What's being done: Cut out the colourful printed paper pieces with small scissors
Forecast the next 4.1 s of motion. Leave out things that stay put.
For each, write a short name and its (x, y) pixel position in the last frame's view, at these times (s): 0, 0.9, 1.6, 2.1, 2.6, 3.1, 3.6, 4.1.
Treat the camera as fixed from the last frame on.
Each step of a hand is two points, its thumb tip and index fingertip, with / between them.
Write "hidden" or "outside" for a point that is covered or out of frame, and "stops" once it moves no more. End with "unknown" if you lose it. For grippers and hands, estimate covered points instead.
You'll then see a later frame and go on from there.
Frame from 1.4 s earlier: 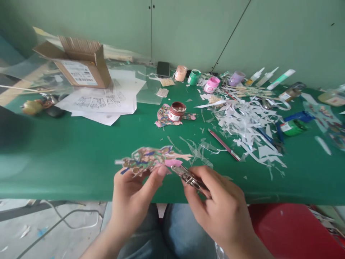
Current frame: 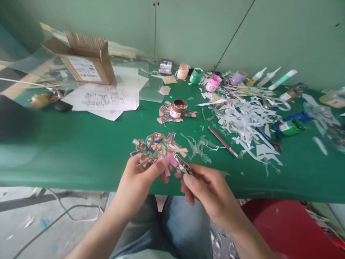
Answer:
large colourful paper figure cutout: (157, 150) (152, 107) (147, 57) (147, 72) (148, 70) (148, 75) (149, 89) (134, 133)
metal plier-style punch cutter: (184, 167) (179, 145) (195, 106) (200, 117) (200, 120) (196, 122) (183, 129) (168, 144)
left hand: (168, 157)/(169, 168) (171, 111)/(162, 123) (162, 60)/(158, 92) (164, 78)/(165, 103) (169, 79)/(162, 106) (168, 80)/(161, 111) (152, 95)/(145, 100) (167, 142)/(168, 141)
right hand: (182, 174)/(178, 186) (171, 142)/(173, 158) (192, 95)/(183, 139) (183, 120)/(207, 141) (184, 124)/(206, 144) (179, 125)/(201, 145) (177, 134)/(188, 145) (167, 146)/(170, 148)

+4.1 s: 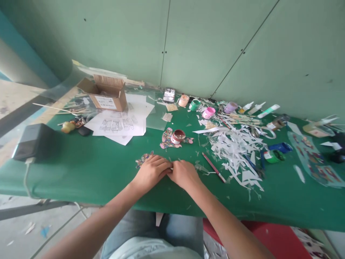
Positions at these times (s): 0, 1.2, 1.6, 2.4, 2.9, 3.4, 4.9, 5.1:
large colourful paper figure cutout: (146, 160) (152, 158) (151, 157) (154, 158) (154, 173) (162, 163) (151, 165) (151, 165)
metal plier-style punch cutter: (171, 168) (175, 166) (178, 166) (180, 172) (188, 182) (201, 167) (184, 164) (184, 163)
left hand: (171, 169)/(172, 168) (171, 165)/(173, 166) (169, 163)/(173, 164) (161, 161)/(154, 161) (162, 170)/(163, 173) (172, 160)/(164, 165) (165, 137)/(165, 130) (164, 135)/(164, 130)
right hand: (171, 170)/(173, 171) (179, 151)/(185, 138) (177, 162)/(176, 156) (176, 173)/(175, 170) (190, 181)/(191, 175) (200, 169)/(202, 165) (186, 165)/(187, 162) (186, 167)/(186, 164)

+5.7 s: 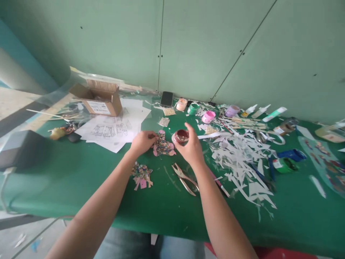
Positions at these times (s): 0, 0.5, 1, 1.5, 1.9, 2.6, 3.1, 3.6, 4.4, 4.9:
small colourful paper cutout with pink end: (160, 137) (159, 134) (161, 139) (161, 139) (168, 140) (155, 134) (174, 140) (208, 128) (201, 132) hidden
left hand: (157, 137)/(157, 139) (158, 134)/(155, 136) (156, 137)/(157, 136) (158, 138)/(158, 140) (169, 144)/(165, 143) (151, 128)/(149, 128) (161, 138)/(162, 136) (167, 156)/(170, 143) (164, 148)/(168, 147) (163, 148)/(168, 148)
right hand: (175, 140)/(184, 123) (180, 140)/(191, 127) (169, 149)/(165, 144) (167, 148)/(169, 149) (167, 146)/(172, 151) (169, 151)/(170, 150) (185, 140)/(183, 137) (212, 135)/(211, 131) (202, 138)/(201, 135) (179, 141)/(190, 126)

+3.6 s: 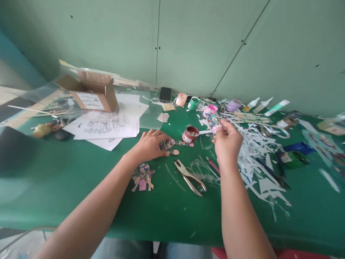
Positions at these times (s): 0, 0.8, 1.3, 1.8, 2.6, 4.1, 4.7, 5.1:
metal plier-style punch cutter: (189, 177) (189, 177) (189, 177) (189, 177) (189, 177) (189, 177) (185, 166) (196, 186)
dark red paint jar: (190, 135) (190, 135) (185, 133) (187, 132) (191, 131) (170, 139) stops
small colourful paper cutout with pink end: (212, 120) (204, 126) hidden hidden hidden (200, 137) (169, 200) (183, 188)
left hand: (167, 153)/(170, 139) (164, 145)/(168, 144) (162, 145)/(168, 144) (162, 145)/(168, 144) (162, 144)/(163, 140) (169, 129)/(169, 132) (166, 202)/(164, 213) (178, 191)/(180, 182)
right hand: (217, 128)/(216, 123) (206, 132)/(204, 129) (180, 136)/(192, 120) unknown

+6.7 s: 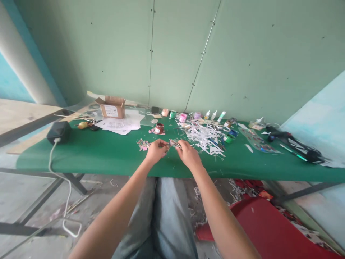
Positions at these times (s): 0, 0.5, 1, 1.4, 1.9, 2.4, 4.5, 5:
metal plier-style punch cutter: (176, 145) (170, 176) (173, 178) (171, 179) (170, 180) (171, 180) (191, 221) (187, 218)
small colourful paper cutout with pink end: (170, 144) (163, 167) (162, 175) (161, 177) (162, 175) (162, 176) (199, 224) (193, 224)
left hand: (167, 147)/(167, 146) (164, 171)/(157, 173) (162, 182)/(156, 181) (161, 182)/(157, 181) (161, 180)/(157, 181) (161, 180)/(157, 182) (195, 215)/(197, 228) (190, 215)/(191, 223)
right hand: (177, 148)/(176, 146) (164, 176)/(171, 187) (169, 180)/(175, 192) (166, 183)/(170, 193) stops

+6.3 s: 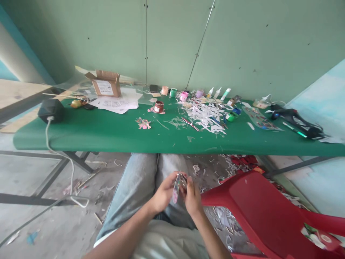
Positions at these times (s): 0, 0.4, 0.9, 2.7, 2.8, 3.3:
metal plier-style punch cutter: (182, 182) (179, 184) (179, 185) (190, 139) (189, 129) (170, 114)
small colourful paper cutout with pink end: (176, 190) (169, 201) (171, 201) (178, 142) (177, 136) (163, 117)
left hand: (184, 189)/(183, 179) (181, 182)/(169, 190) (179, 179)/(170, 189) (216, 153)/(199, 137) (215, 147)/(198, 131) (183, 109)/(182, 108)
right hand: (188, 176)/(181, 192) (184, 181)/(180, 191) (182, 181)/(178, 191) (190, 136)/(187, 141) (189, 132)/(187, 136) (172, 116)/(176, 114)

